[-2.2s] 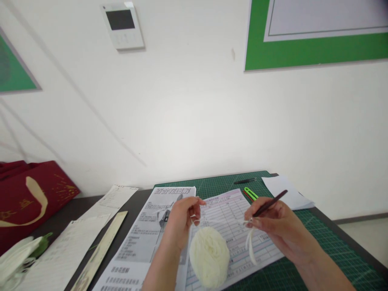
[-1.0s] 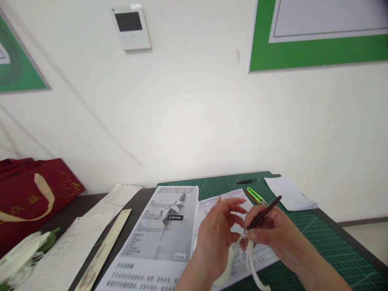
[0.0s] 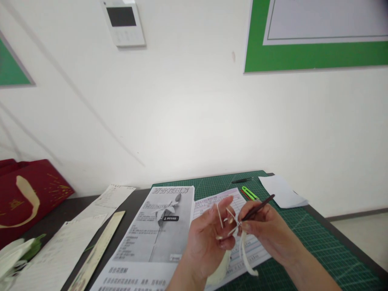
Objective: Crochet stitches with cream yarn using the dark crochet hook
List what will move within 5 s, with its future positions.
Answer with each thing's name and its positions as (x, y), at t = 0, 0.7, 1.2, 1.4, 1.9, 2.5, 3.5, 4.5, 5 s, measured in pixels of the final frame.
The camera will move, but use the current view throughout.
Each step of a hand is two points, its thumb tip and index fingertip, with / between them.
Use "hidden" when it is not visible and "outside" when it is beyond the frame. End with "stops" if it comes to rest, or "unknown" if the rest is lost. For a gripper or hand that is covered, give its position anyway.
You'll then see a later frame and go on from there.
dark crochet hook: (253, 213) (259, 214) (257, 212) (253, 211) (250, 211) (250, 208) (250, 206) (250, 205) (261, 204)
cream yarn crochet piece: (241, 230) (238, 218) (237, 217) (238, 217) (236, 218) (237, 217) (239, 219) (241, 221) (240, 224)
left hand: (219, 204)/(233, 212) (245, 216)/(232, 187) (240, 214)/(229, 189) (241, 214)/(229, 191) (237, 212)/(220, 185) (237, 211)/(223, 185) (241, 215)/(224, 191) (246, 220)/(225, 193) (245, 224)/(229, 198)
right hand: (242, 227)/(243, 219) (237, 217)/(240, 211) (247, 210)/(243, 212) (247, 209)/(243, 210) (245, 209)/(241, 209) (245, 207)/(245, 204) (249, 201)/(246, 204) (250, 197)/(247, 205) (261, 198)/(259, 206)

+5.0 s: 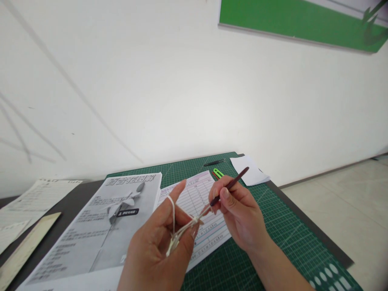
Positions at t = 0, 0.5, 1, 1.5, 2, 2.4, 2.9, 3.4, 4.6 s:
dark crochet hook: (222, 194) (231, 199) (243, 231) (240, 235) (232, 232) (227, 243) (229, 251) (254, 234) (222, 253)
cream yarn crochet piece: (195, 221) (192, 221) (187, 219) (187, 212) (188, 211) (183, 214) (187, 211) (190, 217) (191, 212)
left hand: (201, 221)/(187, 189) (199, 218)/(192, 202) (192, 212)/(179, 184) (191, 204)/(178, 183) (192, 208)/(164, 179) (189, 213)/(177, 185) (188, 209)/(155, 174) (195, 211)/(171, 176) (193, 211)/(177, 180)
right hand: (222, 186)/(219, 196) (228, 198)/(221, 203) (217, 231)/(208, 231) (217, 224)/(205, 228) (211, 224)/(201, 223) (209, 236)/(198, 235) (214, 242)/(203, 238) (232, 234)/(224, 230) (210, 232)/(195, 225)

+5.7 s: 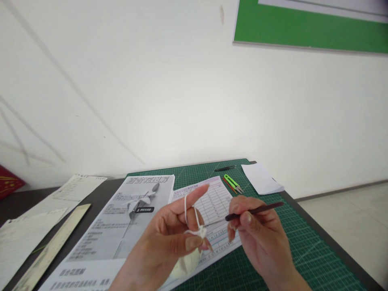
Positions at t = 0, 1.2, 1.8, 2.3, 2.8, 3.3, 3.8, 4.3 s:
dark crochet hook: (242, 214) (224, 211) (231, 210) (227, 210) (230, 210) (228, 209) (230, 211) (230, 212)
cream yarn crochet piece: (201, 232) (210, 224) (211, 220) (213, 221) (211, 220) (213, 221) stops
left hand: (201, 243)/(206, 189) (218, 227)/(213, 187) (216, 219)/(208, 185) (217, 221)/(211, 187) (218, 221)/(210, 183) (218, 218)/(209, 186) (219, 222)/(214, 186) (213, 215)/(208, 186)
right hand: (244, 214)/(240, 213) (225, 208)/(221, 208) (212, 220)/(221, 210) (216, 218)/(222, 210) (213, 218)/(220, 208) (216, 219)/(221, 210) (218, 220)/(224, 212) (219, 218)/(225, 211)

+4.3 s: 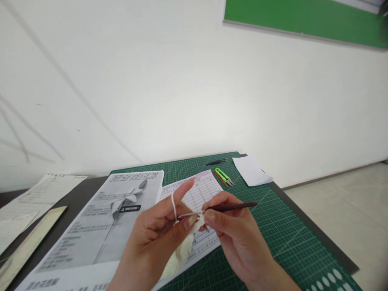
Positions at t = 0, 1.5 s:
left hand: (198, 214)/(193, 182) (199, 224)/(189, 173)

